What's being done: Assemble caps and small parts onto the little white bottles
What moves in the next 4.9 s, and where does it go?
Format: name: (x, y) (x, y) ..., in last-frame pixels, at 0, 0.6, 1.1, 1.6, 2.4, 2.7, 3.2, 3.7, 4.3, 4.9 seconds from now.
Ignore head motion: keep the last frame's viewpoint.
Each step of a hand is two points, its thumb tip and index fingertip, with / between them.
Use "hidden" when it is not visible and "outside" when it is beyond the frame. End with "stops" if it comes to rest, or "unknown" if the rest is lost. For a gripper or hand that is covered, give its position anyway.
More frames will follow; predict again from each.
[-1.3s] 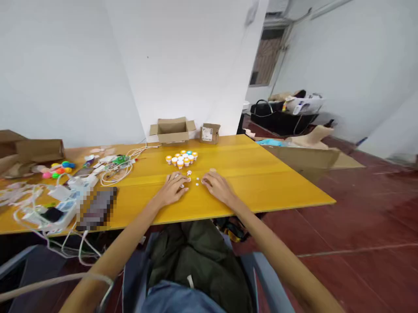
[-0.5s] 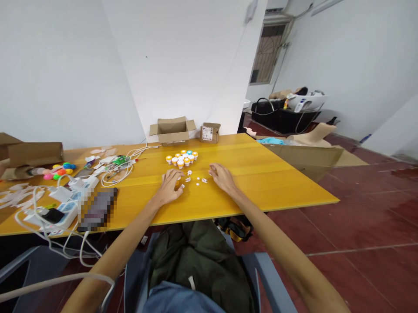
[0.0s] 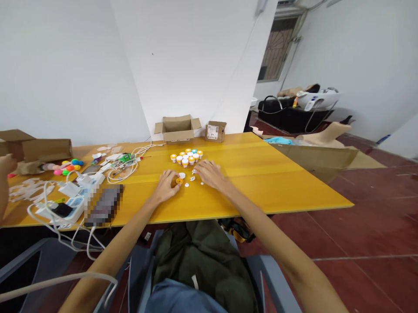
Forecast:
small white plastic mechanism: (194, 172) (197, 173) (203, 172) (202, 175) (196, 183) stops
left hand: (178, 184)/(179, 180) (180, 177)/(180, 182) (176, 172)/(174, 179) (175, 170)/(174, 178) (181, 179)/(176, 178) (180, 184)/(179, 178) (180, 185)/(181, 179) (180, 186)/(183, 180) (181, 186)/(185, 179) (178, 182)/(183, 177)
right hand: (196, 172)/(193, 172) (196, 174)/(195, 176) (202, 170)/(201, 174) (201, 174)/(199, 176) (197, 186)/(192, 185) (202, 182)/(198, 183) (212, 179)/(209, 181) (211, 181)/(209, 185) (212, 179)/(210, 183) (219, 170)/(215, 165)

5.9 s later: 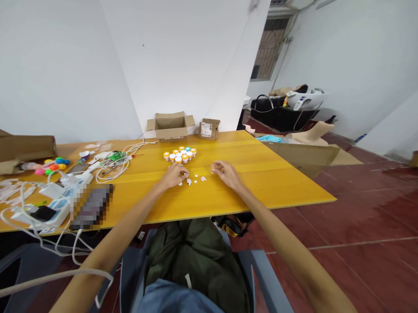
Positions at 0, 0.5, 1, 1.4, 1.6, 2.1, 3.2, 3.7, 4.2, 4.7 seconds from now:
small white plastic clip: (185, 175) (182, 169) (184, 166) (186, 169) (187, 171) (187, 170) (188, 173) (189, 175) (191, 175) (194, 176)
left hand: (186, 176)/(188, 177) (183, 170)/(184, 172) (188, 167)/(186, 166) (187, 172)/(189, 168) (187, 174)/(189, 170) (184, 172)/(190, 170) (182, 175)/(188, 176) (183, 174)/(185, 170) (183, 184)/(184, 183) (179, 177)/(178, 180)
right hand: (212, 170)/(210, 167) (212, 170)/(209, 165) (190, 171)/(187, 168) (189, 172)/(185, 172) (188, 172)/(186, 173) (189, 171)/(185, 172) (190, 176)/(185, 177) (191, 172)/(187, 174) (190, 173)/(189, 176) (203, 175)/(198, 179)

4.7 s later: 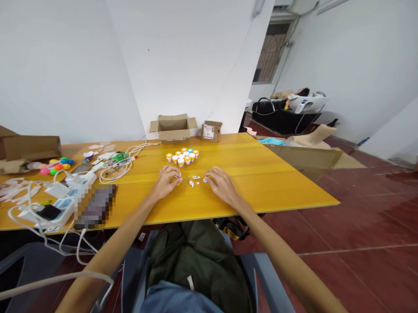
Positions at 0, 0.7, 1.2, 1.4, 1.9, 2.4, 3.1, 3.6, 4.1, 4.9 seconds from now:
small white plastic piece: (206, 180) (206, 181) (206, 181) (206, 181) (206, 181) (206, 181) hidden hidden hidden (197, 177)
left hand: (181, 179)/(181, 181) (174, 182)/(175, 186) (179, 184)/(182, 181) (173, 178)/(177, 175) (168, 176)/(173, 173) (174, 180)/(178, 178) (180, 184)/(182, 187) (181, 184)/(183, 188) (179, 182)/(181, 182) (182, 189)/(183, 184)
right hand: (205, 177)/(200, 180) (178, 185)/(177, 184) (182, 187)/(182, 188) (178, 185)/(178, 183) (177, 187)/(175, 187) (181, 186)/(178, 182) (197, 181)/(193, 183) (192, 175)/(189, 178) (191, 176)/(187, 179) (199, 176)/(197, 180)

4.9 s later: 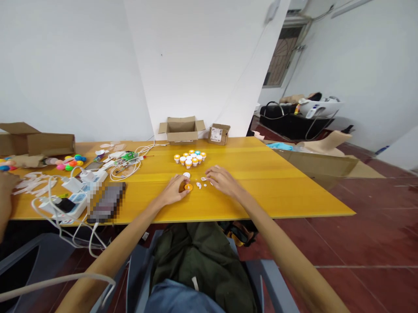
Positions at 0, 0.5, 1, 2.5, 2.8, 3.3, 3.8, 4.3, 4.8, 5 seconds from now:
right hand: (206, 178)/(203, 182) (203, 184)/(201, 188) (201, 187)/(198, 190) (197, 179)/(195, 183) (208, 175)/(206, 179) (206, 178)/(204, 180) (205, 178)/(204, 181) (197, 183)/(195, 187) (191, 188)/(191, 192) (192, 189)/(191, 192)

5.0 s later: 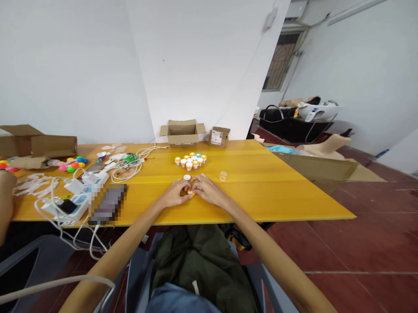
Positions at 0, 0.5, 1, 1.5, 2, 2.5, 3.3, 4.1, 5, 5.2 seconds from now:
right hand: (192, 191)/(191, 194) (193, 189)/(192, 194) (206, 180)/(202, 183) (210, 177)/(204, 179) (209, 178)/(205, 182) (209, 179)/(205, 183) (206, 181)/(201, 183) (197, 180)/(194, 184) (192, 188)/(188, 191) (191, 188)/(188, 191)

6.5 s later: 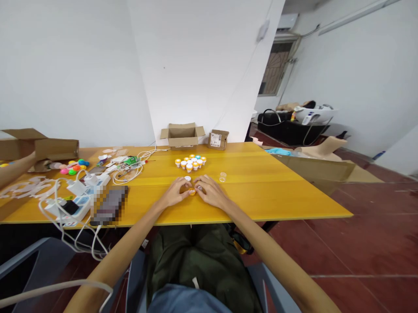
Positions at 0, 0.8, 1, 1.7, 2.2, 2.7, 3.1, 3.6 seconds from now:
right hand: (196, 188)/(193, 192) (190, 195)/(191, 193) (189, 195)/(190, 192) (189, 196)/(190, 193) (190, 196)/(190, 194) (190, 196)/(190, 193) (189, 196)/(189, 192) (196, 185)/(195, 183)

